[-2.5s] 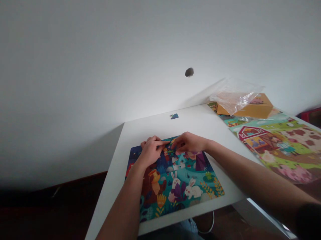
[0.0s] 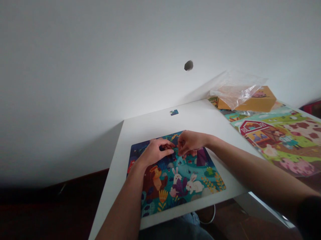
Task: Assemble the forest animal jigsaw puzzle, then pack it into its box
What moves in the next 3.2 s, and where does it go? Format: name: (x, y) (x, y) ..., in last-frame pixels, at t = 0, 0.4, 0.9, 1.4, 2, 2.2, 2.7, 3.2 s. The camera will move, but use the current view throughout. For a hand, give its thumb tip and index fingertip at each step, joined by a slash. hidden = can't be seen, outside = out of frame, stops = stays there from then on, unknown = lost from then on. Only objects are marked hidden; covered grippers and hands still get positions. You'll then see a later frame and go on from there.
blue corner jigsaw piece: (174, 113) (174, 113) (174, 113) (174, 113) (173, 112) (188, 116) (191, 130) (193, 132)
left hand: (173, 151)/(175, 148) (176, 157)/(173, 156) (177, 159)/(175, 155) (179, 160)/(176, 148) (181, 161)/(178, 139) stops
right hand: (178, 157)/(182, 153) (179, 156)/(181, 150) (179, 153)/(182, 147) (179, 150)/(182, 147) (175, 120)/(174, 116) (185, 120)/(189, 120) (196, 134)/(191, 133) (192, 135)/(189, 134)

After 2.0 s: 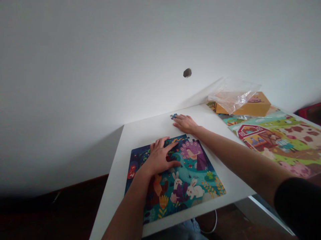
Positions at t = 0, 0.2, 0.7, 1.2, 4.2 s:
blue corner jigsaw piece: (174, 117) (188, 120) (191, 135) (193, 136) hidden
clear plastic bag: (234, 94) (234, 94) (234, 94) (234, 94) (228, 107)
left hand: (181, 165)/(178, 143) (181, 165)/(178, 143) (180, 165)/(178, 143) (180, 165)/(178, 143) (167, 153)/(165, 149)
right hand: (175, 125)/(174, 121) (185, 124)/(189, 124) (195, 138)/(191, 138) (192, 140)/(189, 139) (238, 108)/(242, 106)

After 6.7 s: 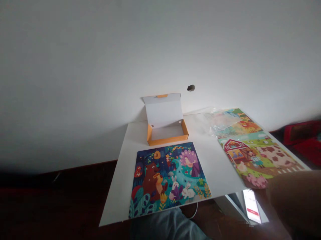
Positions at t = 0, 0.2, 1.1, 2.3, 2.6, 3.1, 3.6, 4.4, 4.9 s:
bunch of navy jigsaw pieces: hidden hidden hidden (156, 155) (157, 154) (159, 151) (162, 145) (164, 142) (164, 143)

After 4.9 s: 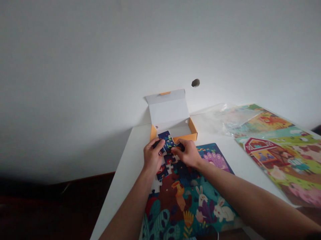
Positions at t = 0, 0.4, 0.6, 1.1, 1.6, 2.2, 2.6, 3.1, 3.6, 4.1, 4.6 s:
bunch of navy jigsaw pieces: (167, 141) (172, 141) (173, 142) (170, 146) (183, 135) (175, 142) (179, 131) (183, 133) stops
bunch of blue leafy jigsaw pieces: hidden hidden hidden hidden hidden hidden hidden (186, 153) (187, 152) (199, 150) (197, 150)
left hand: (166, 140)/(163, 139) (167, 142)/(168, 144) (167, 141)/(170, 144) (160, 150)/(162, 134) (174, 162)/(174, 152) (169, 149)/(170, 142) (176, 159)/(178, 155) (179, 174)/(180, 153) (178, 171)/(179, 160) (175, 169)/(175, 161) (172, 168)/(173, 159)
right hand: (173, 149)/(176, 151) (173, 142)/(178, 143) (176, 139)/(179, 142) (166, 151)/(167, 146) (181, 137)/(180, 131) (173, 143)/(173, 137) (179, 131)/(180, 130) (186, 166)/(184, 148) (185, 154)/(184, 152) (203, 154)/(197, 146) (200, 153)/(195, 147)

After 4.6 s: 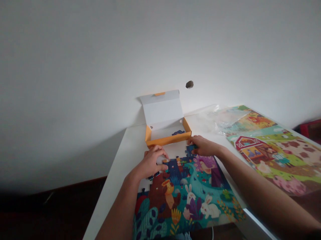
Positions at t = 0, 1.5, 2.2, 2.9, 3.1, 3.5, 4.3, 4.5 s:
forest animal jigsaw puzzle: (180, 187) (175, 185) stops
bunch of blue leafy jigsaw pieces: (192, 149) (196, 138) (196, 135) (175, 131) (178, 131) stops
bunch of blue and orange jigsaw pieces: hidden hidden hidden (171, 159) (170, 157) (167, 158) (166, 162) (169, 147)
left hand: (167, 168)/(168, 159) (173, 164)/(174, 155) (171, 158)/(173, 153) (168, 153)/(171, 150) (168, 152)/(168, 150) (171, 169)/(168, 151) (167, 169)/(168, 146) (161, 157)/(164, 143)
right hand: (195, 152)/(189, 146) (197, 141)/(193, 139) (195, 139)/(190, 137) (174, 131)/(172, 128) (167, 161)/(170, 155) (168, 164)/(170, 161) (169, 171)/(161, 167) (172, 151)/(166, 146)

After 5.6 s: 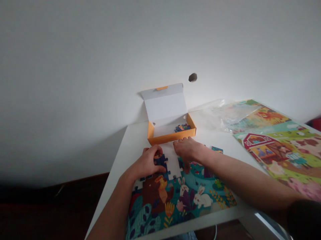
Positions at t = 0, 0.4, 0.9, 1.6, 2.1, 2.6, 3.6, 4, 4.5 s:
bunch of blue and teal jigsaw pieces: (182, 160) (180, 154) (183, 118) (183, 124) hidden hidden hidden hidden hidden
bunch of orange, brown and blue jigsaw pieces: (160, 167) (160, 167) (159, 166) (160, 163) (165, 136) (163, 134) (160, 138) (164, 137) (216, 153)
left hand: (163, 171)/(161, 155) (163, 168)/(164, 153) (164, 162)/(160, 163) (159, 161)/(158, 152) (159, 151)/(158, 150) (154, 144)/(153, 142) (159, 145)/(158, 146) (162, 148)/(162, 145) (174, 189)/(175, 171)
right hand: (188, 172)/(177, 150) (187, 165)/(181, 154) (183, 119)/(181, 114) (155, 171)/(164, 166) (163, 134)/(163, 133) (158, 132)/(161, 134) (160, 134)/(167, 136) (163, 134)/(164, 126) (217, 152)/(213, 149)

